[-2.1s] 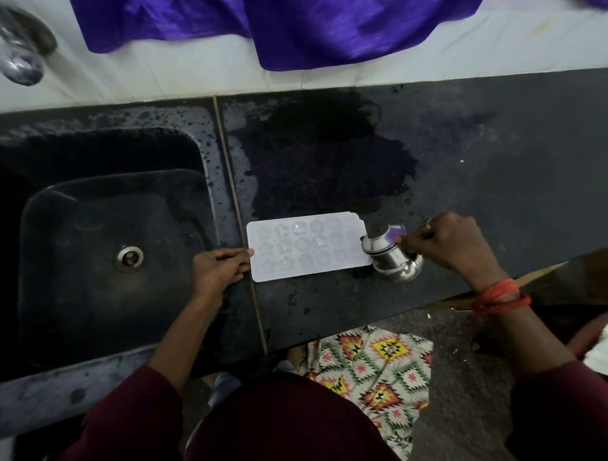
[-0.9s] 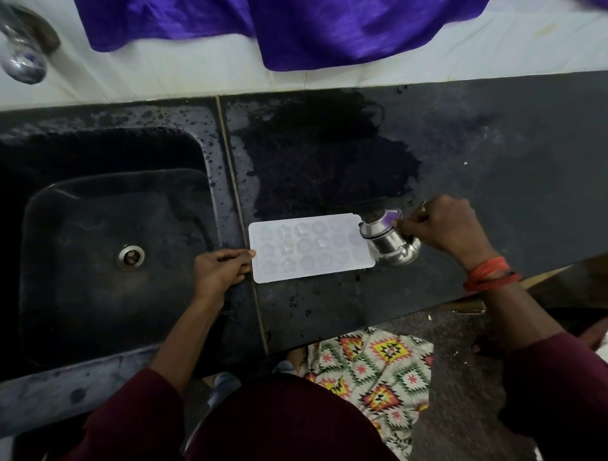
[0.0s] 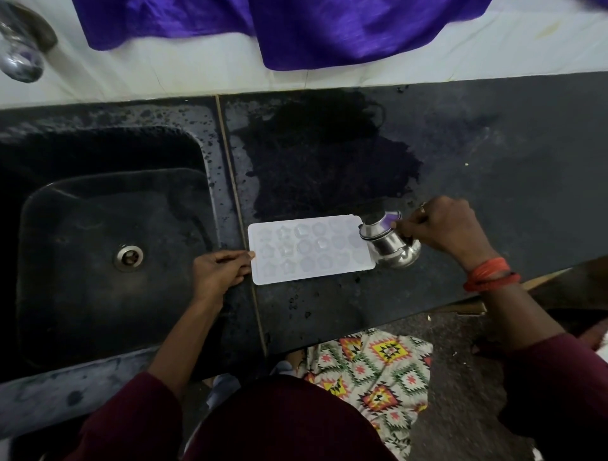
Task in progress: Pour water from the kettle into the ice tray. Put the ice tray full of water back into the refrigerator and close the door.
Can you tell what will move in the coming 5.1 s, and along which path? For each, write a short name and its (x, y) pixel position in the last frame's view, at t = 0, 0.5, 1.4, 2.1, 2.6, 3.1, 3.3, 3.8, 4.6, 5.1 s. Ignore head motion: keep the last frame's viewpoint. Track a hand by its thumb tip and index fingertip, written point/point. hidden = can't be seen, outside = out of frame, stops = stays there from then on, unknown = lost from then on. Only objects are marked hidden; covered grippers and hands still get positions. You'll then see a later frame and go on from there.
small steel kettle with lid: (389, 240) (389, 238) (368, 199) (328, 178) stops
white plastic ice tray: (311, 250) (311, 250) (311, 250) (311, 250) (311, 250) (311, 250) (311, 250) (312, 250) (326, 257) (352, 272)
left hand: (252, 252)/(249, 253) (252, 251)/(249, 253) (253, 252)/(250, 253) (253, 252)/(249, 254) (253, 252)/(249, 254) (252, 252)/(252, 251) (251, 248)/(252, 247) (253, 251)/(253, 248) (264, 255)/(265, 251) (291, 264)/(292, 259)
right hand: (391, 222)/(414, 229) (390, 222)/(415, 228) (396, 196)/(393, 207) (350, 185)/(346, 193) (348, 183)/(348, 185) (379, 232)/(376, 229) (372, 235)/(368, 237) (368, 242)/(362, 239) (387, 252)/(380, 251) (415, 274)/(406, 271)

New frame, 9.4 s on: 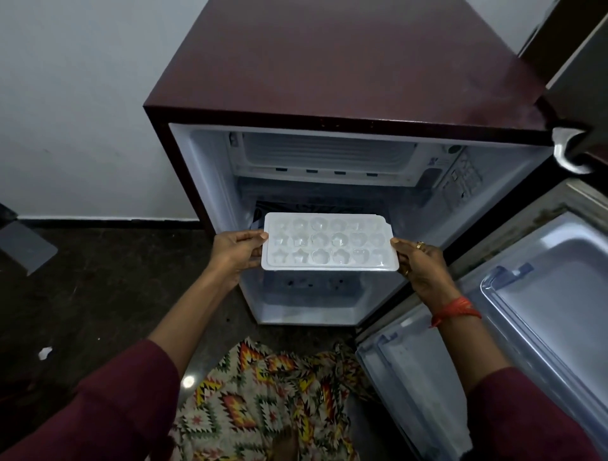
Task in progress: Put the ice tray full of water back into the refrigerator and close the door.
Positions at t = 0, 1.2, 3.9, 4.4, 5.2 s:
white plastic ice tray: (329, 242) (334, 157) (333, 138) (333, 137) (333, 129)
left hand: (268, 237)/(265, 236) (279, 143)/(273, 146) (271, 135)/(270, 138) (277, 138)/(277, 138) (282, 137)/(283, 136)
right hand: (391, 242)/(388, 242) (393, 159)/(395, 159) (390, 155)/(392, 144) (386, 157)/(387, 146) (383, 144)/(391, 140)

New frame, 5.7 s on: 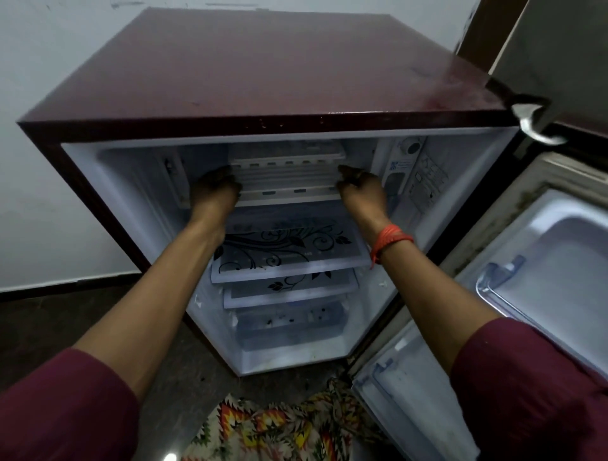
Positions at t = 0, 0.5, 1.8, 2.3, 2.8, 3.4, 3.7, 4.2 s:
maroon refrigerator door: (508, 309) (508, 309) (560, 375) (539, 369) (530, 377) (525, 434) (468, 431) (391, 350)
left hand: (236, 185)/(233, 169) (313, 250)/(300, 227) unknown
right hand: (339, 183)/(339, 167) (419, 244)/(408, 222) unknown

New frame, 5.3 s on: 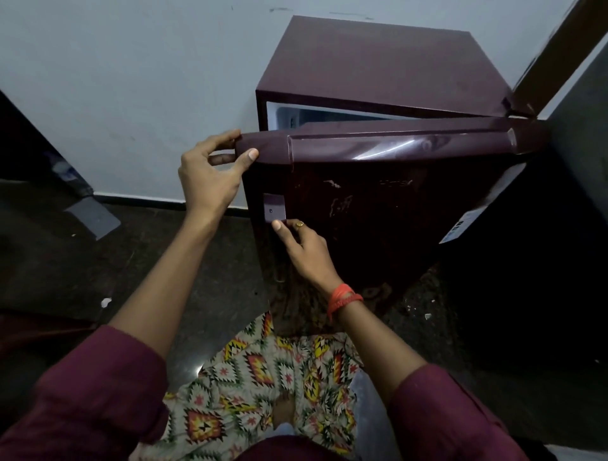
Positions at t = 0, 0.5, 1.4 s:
maroon refrigerator door: (389, 214) (377, 195) (375, 188)
left hand: (258, 150)/(239, 131) (254, 127)/(242, 111) (257, 114)/(246, 104)
right hand: (277, 222)/(274, 228) (268, 188)/(272, 195) (266, 174)/(272, 181)

